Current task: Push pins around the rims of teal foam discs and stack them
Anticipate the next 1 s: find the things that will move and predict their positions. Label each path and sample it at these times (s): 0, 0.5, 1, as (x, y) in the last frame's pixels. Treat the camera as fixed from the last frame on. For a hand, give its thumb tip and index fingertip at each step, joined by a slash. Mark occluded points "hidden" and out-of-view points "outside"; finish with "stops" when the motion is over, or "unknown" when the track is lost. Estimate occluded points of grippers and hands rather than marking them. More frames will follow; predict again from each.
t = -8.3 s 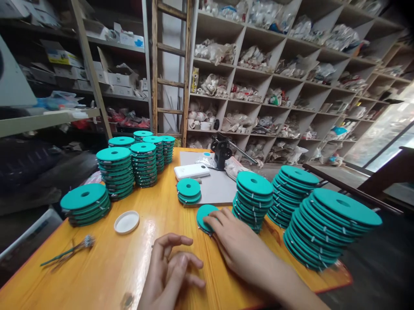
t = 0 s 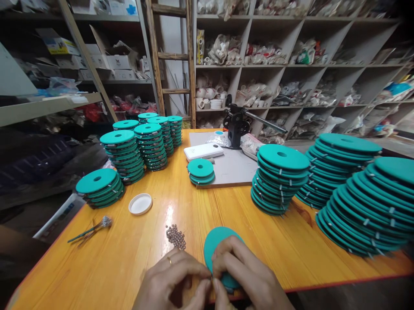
right hand: (227, 278)/(220, 285) (221, 275)/(204, 278) (234, 284)/(232, 253)

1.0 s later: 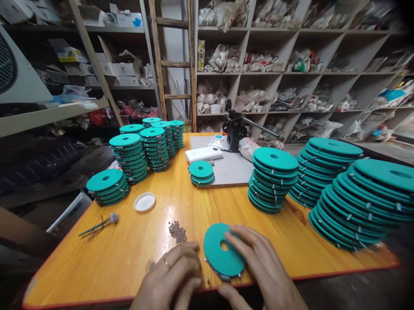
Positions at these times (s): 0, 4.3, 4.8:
teal foam disc: (224, 250) (204, 271) (194, 259)

